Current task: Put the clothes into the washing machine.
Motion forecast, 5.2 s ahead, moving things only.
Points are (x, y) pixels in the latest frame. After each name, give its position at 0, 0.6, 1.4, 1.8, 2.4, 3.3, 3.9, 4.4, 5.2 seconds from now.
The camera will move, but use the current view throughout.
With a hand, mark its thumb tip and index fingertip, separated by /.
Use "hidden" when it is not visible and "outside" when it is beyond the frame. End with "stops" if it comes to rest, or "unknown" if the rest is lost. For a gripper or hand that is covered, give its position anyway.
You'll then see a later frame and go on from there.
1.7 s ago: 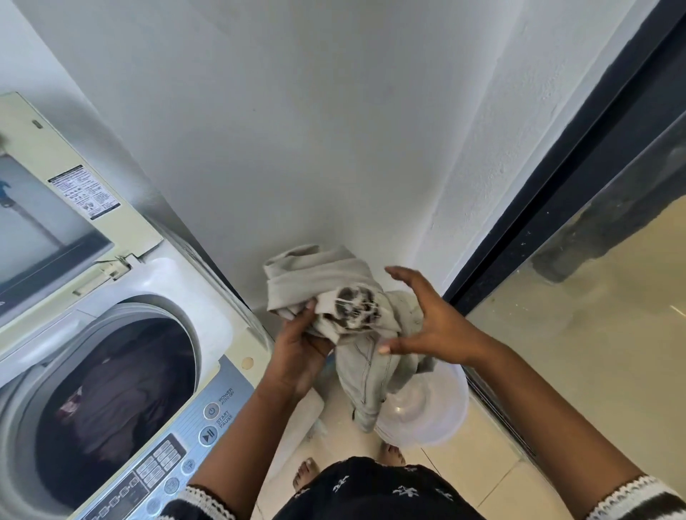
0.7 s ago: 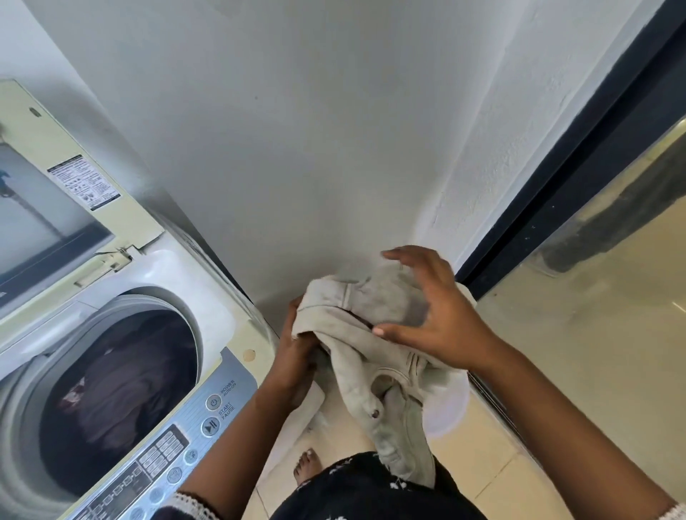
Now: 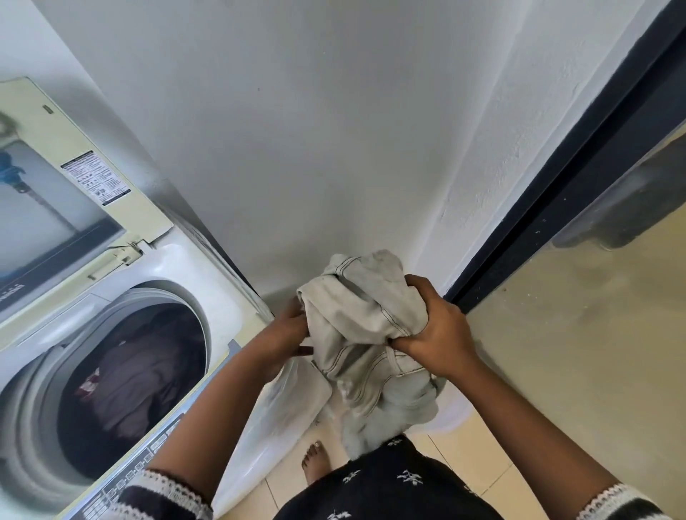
beige trousers: (367, 338) (371, 296) (349, 306) (395, 379) (357, 331) (395, 301) (419, 312) (368, 322) (85, 386)
left hand: (331, 319)/(331, 301) (359, 286)/(363, 292) (292, 290)/(313, 285) (378, 380)/(402, 324) (383, 336)/(351, 283) (445, 355)/(405, 273) (373, 318)/(370, 311) (324, 364)/(306, 339) outside
right hand: (385, 340)/(400, 280) (372, 343)/(371, 287) (461, 306)/(411, 305) (413, 256)/(398, 261) (422, 359)/(416, 344) (453, 319)/(422, 307) (487, 322)/(448, 311) (412, 317)/(434, 328) (116, 342)/(88, 361)

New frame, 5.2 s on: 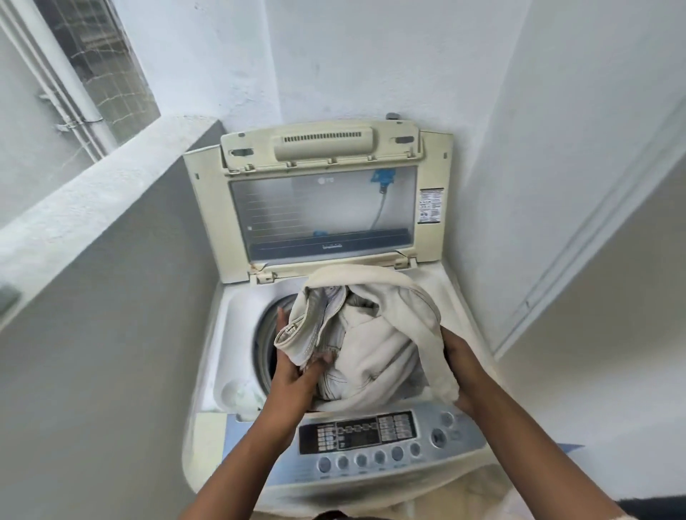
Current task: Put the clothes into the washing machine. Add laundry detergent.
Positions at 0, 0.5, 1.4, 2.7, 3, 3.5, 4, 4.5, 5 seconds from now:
beige trousers: (364, 338) (339, 367) (324, 374) stops
washer detergent drawer: (335, 283) (335, 283) (335, 283) (339, 302) (338, 299) (336, 291) (344, 286) stops
left hand: (331, 358)/(294, 310) (303, 362)/(291, 349) (329, 305)/(326, 306) (318, 294)/(316, 299) (317, 296)/(310, 296) (317, 311)/(315, 307) (262, 314)/(254, 297) outside outside
right hand: (427, 325)/(403, 326) (394, 341)/(390, 331) (351, 295)/(350, 297) (360, 295)/(361, 291) (360, 293)/(367, 290) (358, 281)/(358, 278) (293, 284)/(291, 279) (51, 325)/(49, 306) outside

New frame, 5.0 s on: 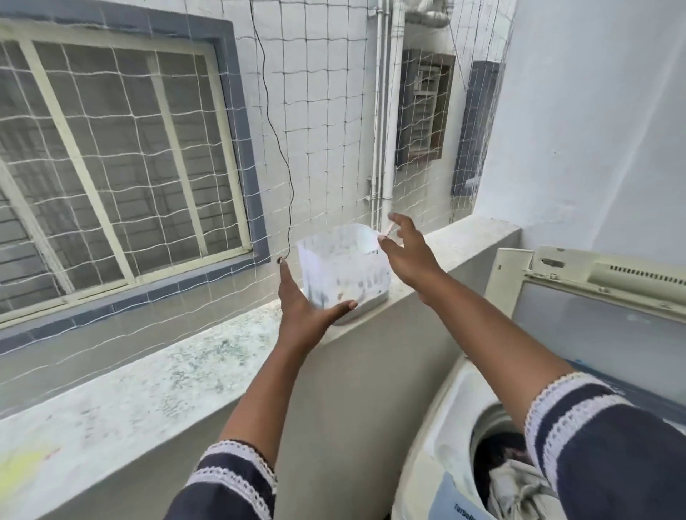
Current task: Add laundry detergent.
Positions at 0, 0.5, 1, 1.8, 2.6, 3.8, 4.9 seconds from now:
translucent plastic detergent container: (343, 273) (357, 270) (360, 283) (355, 278) (360, 273) (335, 278) (335, 278)
pink plastic spoon: (387, 233) (396, 263) (378, 283) (376, 269) (380, 301) (364, 237) (634, 370)
left hand: (357, 303)/(286, 255) (350, 327)/(319, 263) (350, 322)/(314, 265) (353, 316)/(319, 261) (350, 319)/(311, 260) (359, 307)/(311, 260) (546, 406)/(545, 402)
right hand: (382, 233)/(388, 215) (404, 258)/(424, 243) (391, 279)/(390, 280) (408, 274)/(397, 271) (394, 297)/(382, 303) (402, 232)/(394, 235) outside/(680, 375)

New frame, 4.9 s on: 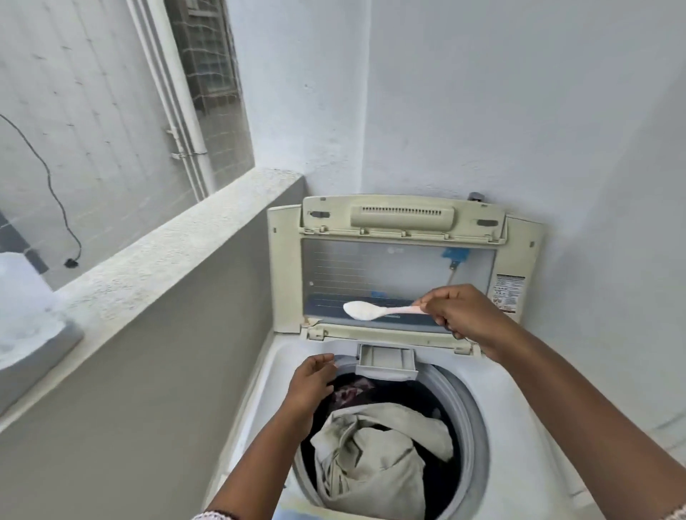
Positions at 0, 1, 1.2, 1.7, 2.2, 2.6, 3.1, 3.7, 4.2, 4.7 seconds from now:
translucent plastic detergent container: (30, 327) (30, 327) (30, 327) (30, 327) (30, 327) outside (62, 336) (61, 314) (13, 317) (5, 325)
pink plastic spoon: (388, 310) (401, 355) (404, 357) (337, 323) (116, 267) outside (8, 344) outside outside outside
left hand: (335, 367)/(336, 361) (373, 379)/(368, 366) (370, 380)/(362, 362) (307, 363)/(294, 338) outside outside (10, 430)/outside outside outside outside
right hand: (425, 306)/(413, 308) (424, 358)/(415, 370) (425, 362)/(415, 372) (368, 318)/(357, 322) (191, 266)/(174, 276) outside (104, 347)/(95, 345) (23, 375)/(40, 406) outside outside

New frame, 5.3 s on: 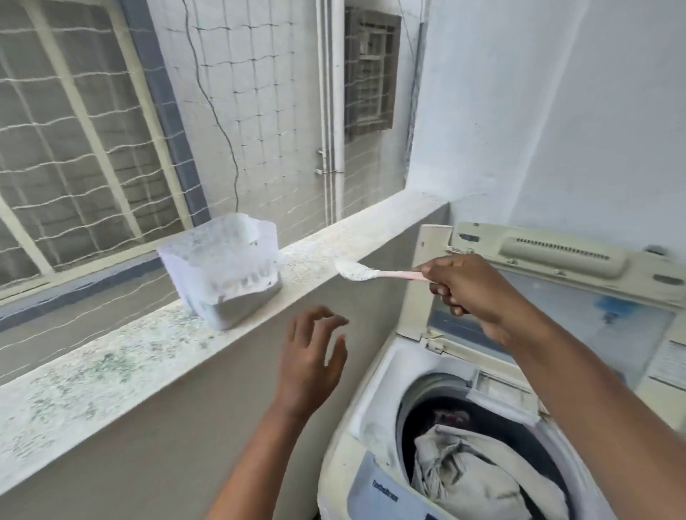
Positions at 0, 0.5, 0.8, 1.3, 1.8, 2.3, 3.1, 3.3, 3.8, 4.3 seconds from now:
translucent plastic detergent container: (225, 270) (225, 270) (225, 270) (225, 270) (225, 270) (225, 270) (233, 270) (245, 268) (264, 276) (250, 265)
pink plastic spoon: (383, 273) (507, 343) (530, 380) (523, 396) (517, 389) (398, 292) (263, 241) (261, 251) (266, 285) (255, 281)
left hand: (340, 334)/(340, 318) (436, 374)/(436, 359) (471, 399)/(474, 384) (493, 412)/(480, 386) (477, 404)/(476, 381) (350, 327)/(352, 306) (241, 315)/(181, 260) (241, 328)/(185, 262) (246, 330)/(198, 260) (244, 324)/(184, 257)
right hand: (427, 269)/(411, 274) (549, 350)/(535, 350) (567, 391)/(556, 391) (554, 416)/(544, 415) (546, 408)/(539, 410) (432, 302)/(423, 303) (289, 242)/(284, 239) (287, 252)/(288, 252) (292, 287)/(283, 286) (273, 271)/(271, 283)

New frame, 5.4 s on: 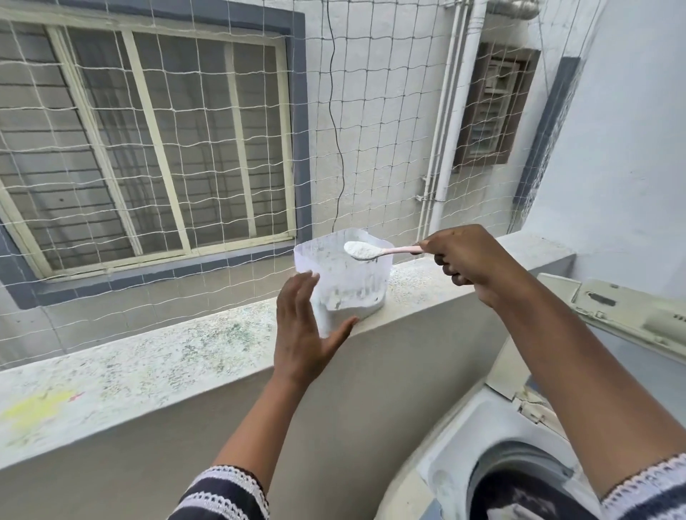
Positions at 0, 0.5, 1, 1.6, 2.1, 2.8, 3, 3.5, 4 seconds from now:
pink plastic spoon: (386, 251) (477, 297) (626, 394) (674, 509) (666, 506) (664, 471) (619, 412) (450, 257) (371, 255)
left hand: (353, 316)/(314, 274) (459, 401)/(457, 378) (552, 442)/(550, 430) (593, 498)/(595, 487) (625, 510)/(581, 478) (595, 476)/(594, 452) (580, 426)/(583, 398) (392, 315)/(393, 290) (352, 338)/(352, 314)
right hand: (426, 246)/(416, 252) (524, 299)/(517, 306) outside/(675, 418) outside outside outside (653, 445)/(640, 424) (478, 274)/(473, 262) (378, 264)/(391, 217)

